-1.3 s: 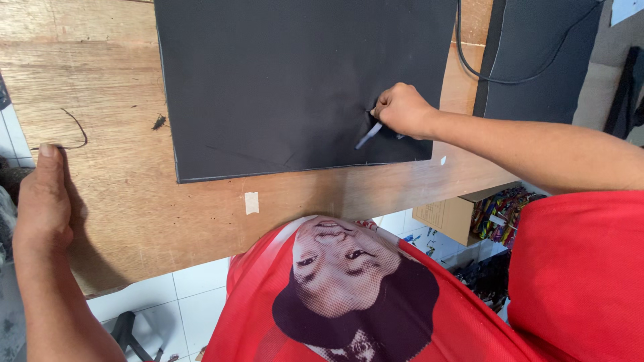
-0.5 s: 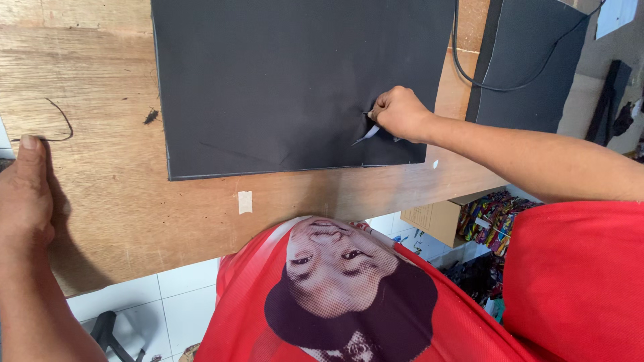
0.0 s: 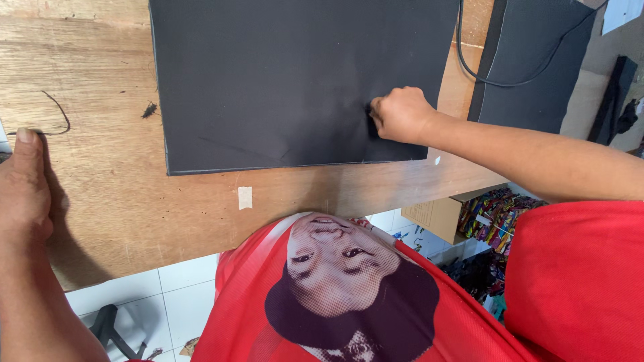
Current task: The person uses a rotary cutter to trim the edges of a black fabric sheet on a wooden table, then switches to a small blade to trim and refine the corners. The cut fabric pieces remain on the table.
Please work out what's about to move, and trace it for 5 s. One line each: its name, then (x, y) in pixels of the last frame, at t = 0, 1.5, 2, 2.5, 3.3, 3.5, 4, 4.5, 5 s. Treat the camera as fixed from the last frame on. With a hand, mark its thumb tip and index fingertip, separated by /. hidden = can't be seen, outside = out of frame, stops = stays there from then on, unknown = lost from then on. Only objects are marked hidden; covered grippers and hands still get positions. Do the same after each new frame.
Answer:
left hand: (24, 133)/(50, 131) (30, 132)/(54, 145) (24, 130)/(47, 133) (23, 129)/(51, 134) (25, 133)/(45, 130) (23, 130)/(46, 126) (28, 132)/(46, 127) (30, 133)/(47, 129) (28, 133)/(40, 126)

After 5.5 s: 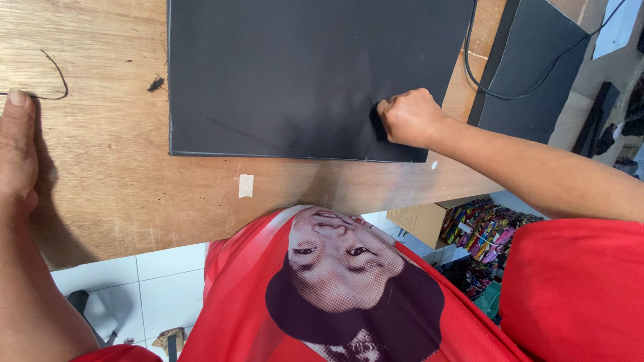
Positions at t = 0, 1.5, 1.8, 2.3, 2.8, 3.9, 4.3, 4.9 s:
small metal awl with grey ribbon: (381, 114) (387, 107) (390, 105) (397, 108) (453, 95) (440, 121) stops
left hand: (21, 99)/(33, 96) (369, 106)/(372, 60) (387, 117)/(382, 71) (385, 124)/(381, 76) (385, 127)/(379, 76) (416, 135)/(422, 118) stops
right hand: (388, 120)/(391, 114) (390, 108)/(394, 105) (395, 106)/(398, 105) (405, 110)/(406, 108) (460, 101)/(462, 99) (443, 124)/(439, 123) stops

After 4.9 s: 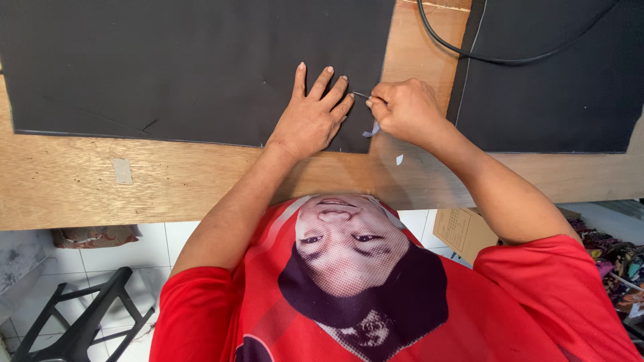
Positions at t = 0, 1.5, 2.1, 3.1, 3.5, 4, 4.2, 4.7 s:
small metal awl with grey ribbon: (370, 99) (368, 95) (368, 95) (367, 98) (368, 96) (365, 93) (362, 94) (353, 83)
left hand: (343, 119)/(352, 95) (344, 119)/(351, 94) (343, 118)/(352, 94) (344, 119)/(351, 96) (345, 117)/(352, 95) (345, 116)/(353, 94) (344, 114)/(351, 92) (214, 67)/(207, 41)
right hand: (370, 101)/(374, 100) (370, 97)/(373, 96) (370, 97)/(374, 98) (369, 100)/(373, 99) (369, 98)/(374, 98) (368, 96)/(378, 99) (365, 96)/(376, 98) (357, 88)/(367, 87)

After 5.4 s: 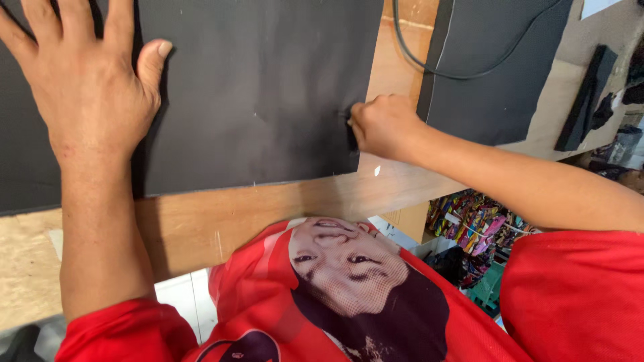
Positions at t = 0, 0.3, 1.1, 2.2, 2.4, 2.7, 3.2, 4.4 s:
small metal awl with grey ribbon: (350, 119) (338, 125) (338, 129) (337, 130) (334, 130) (336, 131) (336, 132) (341, 125)
left hand: (149, 68)/(112, 21) (144, 48)/(98, 0) (145, 55)/outside (141, 55)/outside (141, 55)/outside (146, 57)/outside (146, 60)/(104, 7) (147, 56)/(99, 7)
right hand: (354, 124)/(366, 124) (352, 140)/(352, 130) (346, 140)/(353, 139) (339, 130)/(345, 137) (348, 148)/(349, 139) (340, 133)/(346, 136) (352, 148)/(354, 138) (345, 130)/(351, 132)

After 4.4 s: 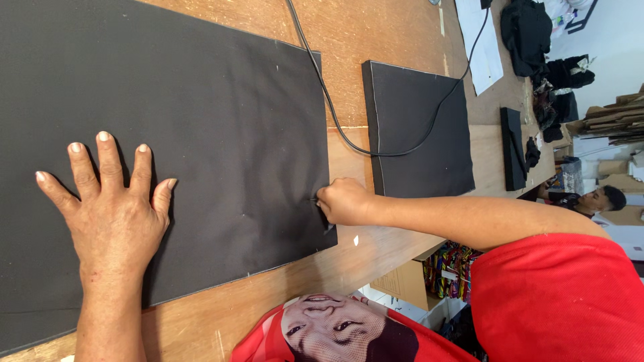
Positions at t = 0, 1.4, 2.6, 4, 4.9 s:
left hand: (169, 183)/(137, 159) (169, 202)/(144, 171) (162, 195)/(135, 167) (166, 189)/(136, 161) (172, 187)/(139, 160)
right hand: (322, 204)/(327, 205) (340, 213)/(337, 204) (319, 202)/(327, 209) (328, 216)/(330, 209) (322, 213)/(326, 211)

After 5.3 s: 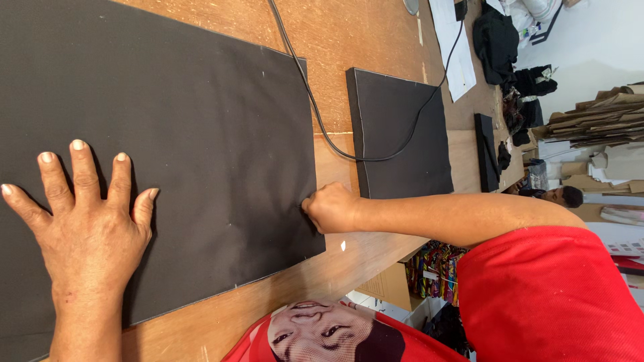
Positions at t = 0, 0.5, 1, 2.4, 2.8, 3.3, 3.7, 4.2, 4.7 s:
right hand: (314, 217)/(316, 211) (308, 207)/(314, 212) (322, 218)/(320, 208) (307, 208)/(313, 213) (322, 219)/(316, 209) (309, 205)/(314, 212) (326, 219)/(320, 205) (309, 207)/(317, 211) (327, 214)/(325, 204)

